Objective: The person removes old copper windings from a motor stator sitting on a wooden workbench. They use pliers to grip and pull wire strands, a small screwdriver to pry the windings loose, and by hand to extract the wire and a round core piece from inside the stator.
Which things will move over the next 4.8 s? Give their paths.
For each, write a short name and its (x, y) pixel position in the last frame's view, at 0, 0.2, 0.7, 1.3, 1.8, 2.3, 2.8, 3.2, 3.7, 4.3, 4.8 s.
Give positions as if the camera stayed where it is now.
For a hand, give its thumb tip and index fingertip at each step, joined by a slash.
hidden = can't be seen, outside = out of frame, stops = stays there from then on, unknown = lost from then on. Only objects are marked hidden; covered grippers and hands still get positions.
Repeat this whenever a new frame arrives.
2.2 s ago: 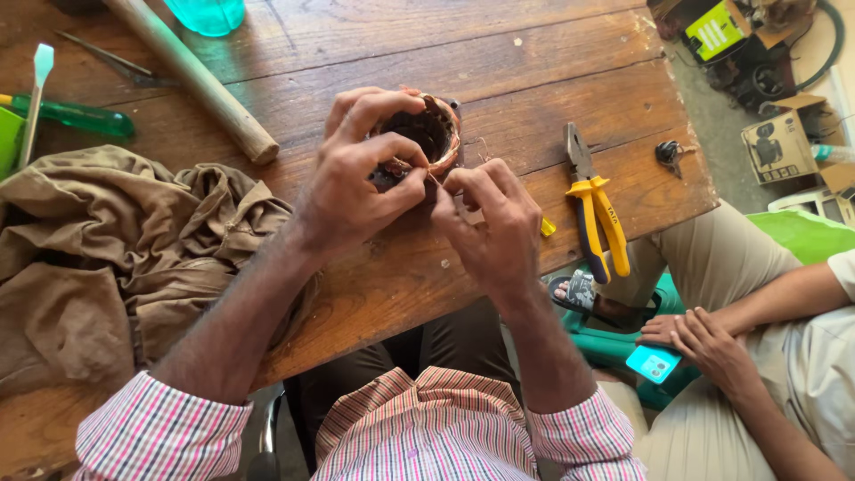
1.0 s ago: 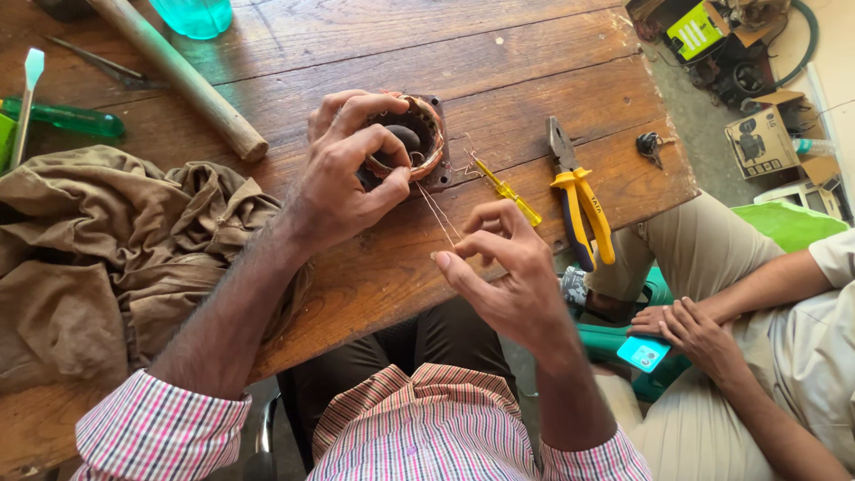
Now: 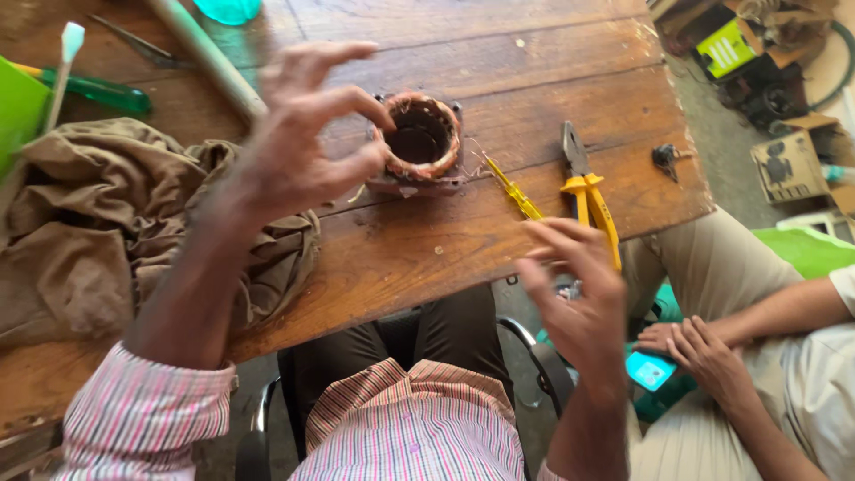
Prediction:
motor stator with copper windings: (417, 142) (417, 142) (417, 142) (417, 142) (417, 142) (417, 142) (417, 142) (433, 134) (428, 121) stops
brown cloth rag: (127, 224) (127, 224) (280, 272) (353, 229) (221, 322) outside (139, 275) (164, 246) stops
left hand: (376, 157)/(379, 139) (265, 227)/(217, 166) (246, 314)/(223, 319) (291, 369)/(277, 339) (192, 438)/(159, 424) (224, 453)/(183, 432) (243, 321)/(205, 278) (440, 190)/(445, 154) (422, 153)/(407, 140) (432, 156)/(425, 142) (428, 185)/(417, 158)
right hand: (532, 268)/(536, 238) (604, 274)/(587, 291) (480, 342)/(483, 296) (339, 282)/(333, 229) (251, 359)/(206, 337) outside/(123, 425) (366, 353)/(347, 335) (453, 176)/(468, 158) (448, 194)/(447, 160) (452, 207)/(444, 164) (438, 164)/(443, 130)

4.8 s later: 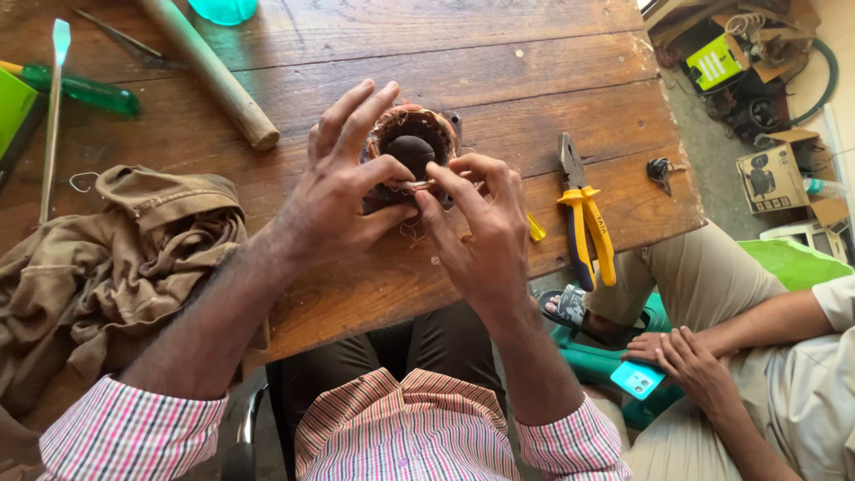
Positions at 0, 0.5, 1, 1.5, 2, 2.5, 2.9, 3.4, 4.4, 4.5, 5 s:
yellow-handled pliers: (581, 206) (581, 206) (581, 206) (581, 206) (581, 206) (581, 206) (581, 206) (581, 206) (574, 207) (577, 207) (466, 288)
left hand: (410, 215)/(400, 188) (416, 218)/(409, 193) (417, 219)/(410, 195) (427, 212)/(416, 188) (426, 189)/(422, 186) (422, 179)/(417, 175) (416, 201)/(415, 188) (435, 196)/(429, 183) (404, 243)/(414, 134) (417, 234)/(431, 123) (427, 234)/(431, 135)
right hand: (422, 198)/(428, 165) (426, 209)/(434, 193) (423, 210)/(433, 195) (664, 224)/(761, 213) (565, 219)/(592, 223) (563, 220)/(585, 224) (566, 221)/(585, 225) (566, 221)/(585, 225) (562, 231)/(588, 230) (568, 230)/(593, 231) (485, 326)/(456, 330)

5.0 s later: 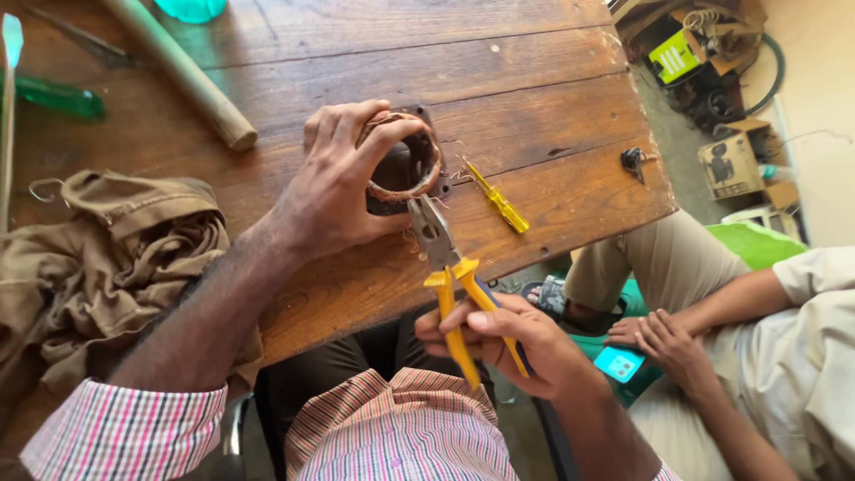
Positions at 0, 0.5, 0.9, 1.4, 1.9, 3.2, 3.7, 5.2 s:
yellow-handled pliers: (457, 281) (466, 274) (477, 274) (476, 275) (470, 263) (470, 264) (458, 272) (536, 191)
left hand: (416, 228)/(417, 127) (416, 223)/(420, 125) (422, 219)/(424, 131) (424, 221)/(422, 133) (416, 217)/(407, 117) (418, 226)/(412, 122) (417, 218)/(407, 118) (399, 205)/(403, 187)
right hand: (480, 316)/(451, 322) (500, 299)/(476, 316) (505, 292)/(486, 309) (485, 307)/(479, 309) (471, 295)/(478, 282) (473, 299)/(484, 311) (455, 307)/(467, 305) (523, 207)/(548, 202)

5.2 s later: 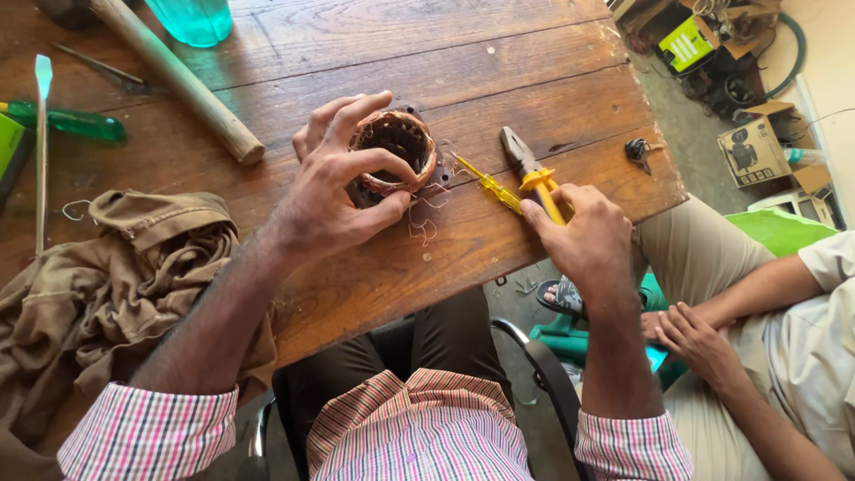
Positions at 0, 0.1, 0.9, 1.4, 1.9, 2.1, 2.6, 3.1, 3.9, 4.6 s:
left hand: (403, 208)/(406, 190) (401, 203)/(405, 190) (402, 197)/(401, 187) (397, 198)/(401, 187) (399, 193)/(396, 184) (394, 193)/(393, 179) (377, 186)/(387, 172) (372, 186)/(386, 169) (380, 196)/(385, 185) (390, 189)/(392, 163)
right hand: (527, 203)/(553, 197) (531, 190)/(551, 183) (410, 202)/(416, 192) (411, 195)/(421, 185) (420, 194)/(424, 176) (420, 200)/(410, 175) (422, 202)/(405, 182) (407, 195)/(396, 162) (402, 178)/(414, 175) (396, 156)/(403, 147)

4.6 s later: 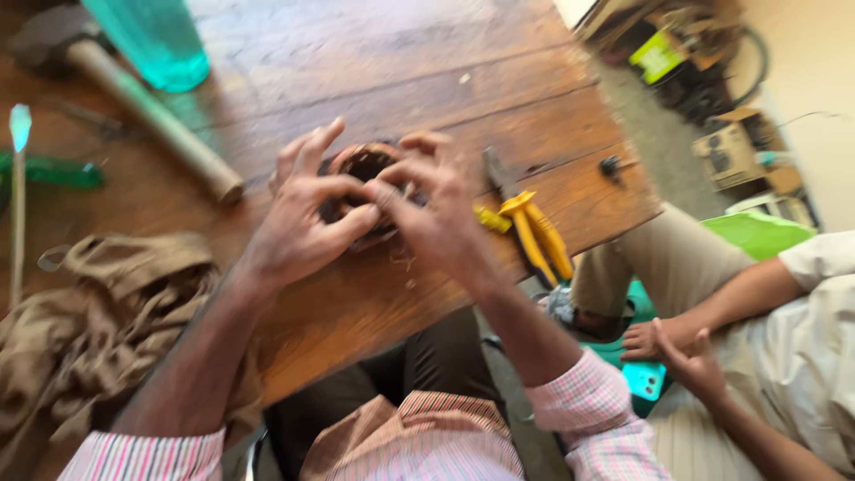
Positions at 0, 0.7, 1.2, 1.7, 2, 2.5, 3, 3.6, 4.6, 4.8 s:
left hand: (370, 221)/(371, 195) (370, 209)/(372, 201) (376, 212)/(376, 207) (375, 213)/(372, 210) (374, 213)/(373, 209) (371, 214)/(368, 210) (373, 217)/(371, 212) (374, 213)/(372, 210) (374, 217)/(371, 221) (379, 203)/(358, 205)
right hand: (374, 190)/(380, 180) (389, 243)/(387, 222) (388, 239)/(388, 225) (389, 239)/(399, 222) (388, 239)/(395, 230) (384, 239)/(393, 224) (382, 253)/(390, 236) (387, 244)/(395, 229) (422, 242)/(414, 194) (415, 239)/(400, 185)

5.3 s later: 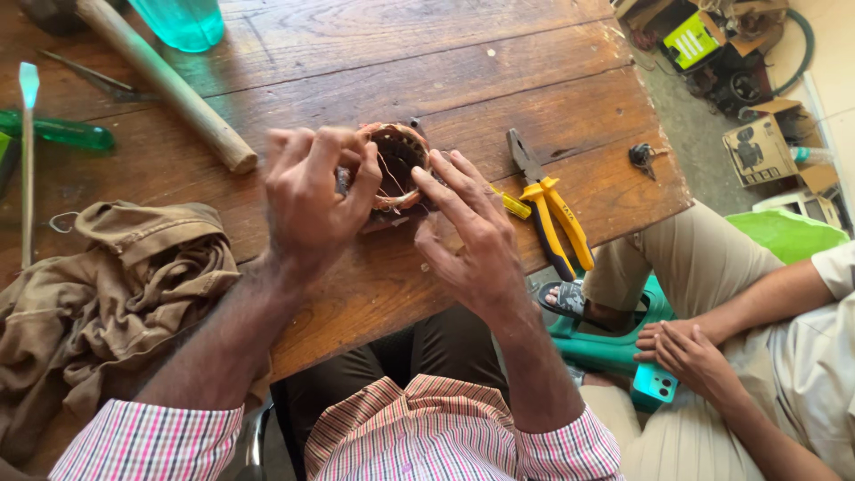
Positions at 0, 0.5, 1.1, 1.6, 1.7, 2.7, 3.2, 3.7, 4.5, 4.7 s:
small yellow screwdriver: (509, 202) (509, 202) (509, 202) (509, 202) (509, 202) (509, 202) (475, 242) (461, 221) (414, 231) (415, 235)
left hand: (378, 147)/(361, 139) (258, 103)/(244, 56) (331, 133)/(286, 80) (375, 233)/(367, 204) (375, 234)/(367, 205) (378, 229)/(367, 207) (398, 255)/(392, 202) (398, 236)/(388, 206) (406, 225)/(392, 204) (406, 223)/(392, 204)
right hand: (419, 229)/(417, 168) (423, 230)/(418, 170) (395, 218)/(405, 193) (394, 234)/(398, 217) (394, 237)/(397, 219) (529, 205)/(549, 190) (495, 230)/(506, 200) (441, 242)/(452, 232) (432, 259)/(423, 226) (435, 265)/(422, 231)

